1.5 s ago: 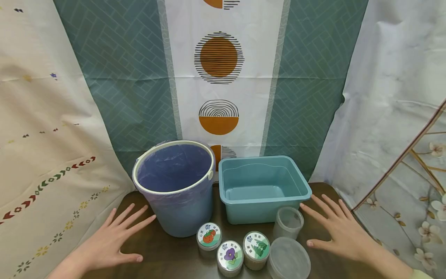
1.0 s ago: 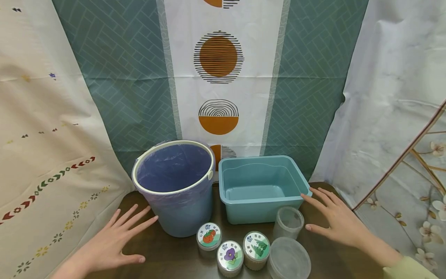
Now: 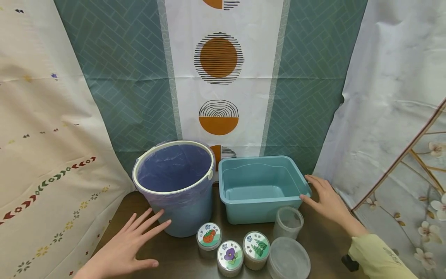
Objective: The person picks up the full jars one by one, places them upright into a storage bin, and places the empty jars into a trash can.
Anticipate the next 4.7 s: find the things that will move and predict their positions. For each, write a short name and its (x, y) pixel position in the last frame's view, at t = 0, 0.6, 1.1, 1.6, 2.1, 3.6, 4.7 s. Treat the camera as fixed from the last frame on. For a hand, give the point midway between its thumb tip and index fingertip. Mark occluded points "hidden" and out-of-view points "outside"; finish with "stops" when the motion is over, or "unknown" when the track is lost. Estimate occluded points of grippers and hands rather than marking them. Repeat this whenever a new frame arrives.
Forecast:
filled jar with green plant lid: (256, 250) (256, 250) (256, 250) (256, 250) (256, 250) (257, 252) (257, 235)
left hand: (162, 243) (177, 246) (187, 244) (210, 241) (231, 243) (262, 252) (261, 236)

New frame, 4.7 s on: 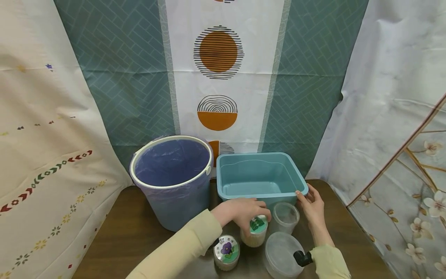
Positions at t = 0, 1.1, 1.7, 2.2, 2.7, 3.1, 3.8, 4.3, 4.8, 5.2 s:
filled jar with green plant lid: (254, 230) (266, 188) (271, 174) (272, 173) (272, 177) (273, 177) (272, 191) stops
left hand: (258, 231) (271, 184) (275, 172) (276, 171) (276, 174) (278, 174) (279, 171) (277, 173) (269, 184) (265, 205)

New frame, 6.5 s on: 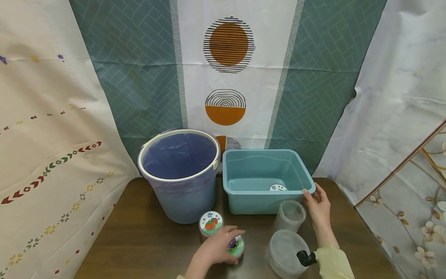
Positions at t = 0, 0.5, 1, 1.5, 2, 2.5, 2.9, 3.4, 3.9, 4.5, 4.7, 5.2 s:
filled jar with purple flower lid: (233, 248) (234, 248) (237, 248) (239, 248) (241, 248) (244, 234) (248, 223) (250, 224) (249, 194) (249, 176) (249, 173) (250, 167)
left hand: (240, 249) (238, 248) (241, 251) (245, 253) (248, 251) (251, 237) (254, 227) (253, 228) (255, 197) (255, 177) (255, 174) (256, 167)

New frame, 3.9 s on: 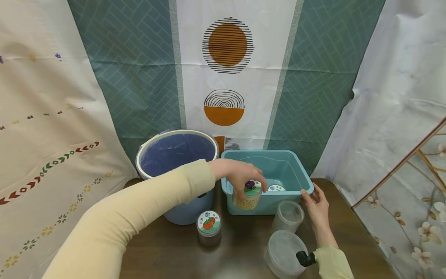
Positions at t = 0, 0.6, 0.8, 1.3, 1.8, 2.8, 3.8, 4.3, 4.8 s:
filled jar with purple flower lid: (247, 195) (247, 177) (248, 173) (249, 168) (251, 171) (249, 175) (242, 189) stops
left hand: (254, 198) (253, 177) (254, 174) (255, 168) (258, 170) (256, 174) (258, 163) (251, 159) (228, 157)

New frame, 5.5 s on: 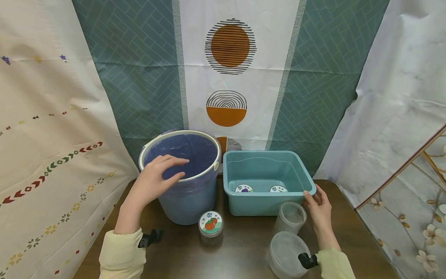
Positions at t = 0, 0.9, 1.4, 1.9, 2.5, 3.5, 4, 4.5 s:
left hand: (184, 170) (163, 185) stops
right hand: (309, 188) (309, 188) (310, 188) (309, 188) (310, 188) (310, 188) (314, 194) (296, 205)

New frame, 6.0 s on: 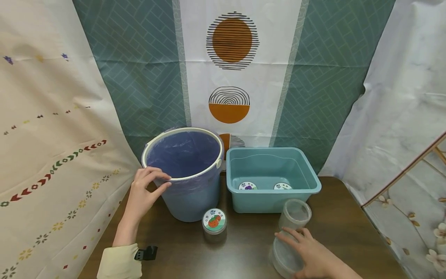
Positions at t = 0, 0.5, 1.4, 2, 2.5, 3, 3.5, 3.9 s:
wide empty clear plastic jar: (289, 255) (288, 255) (279, 251) (269, 240) (258, 216) (243, 187) (221, 156) (202, 142)
right hand: (281, 255) (276, 260) (271, 254) (261, 244) (250, 219) (234, 189) (211, 156) (192, 140)

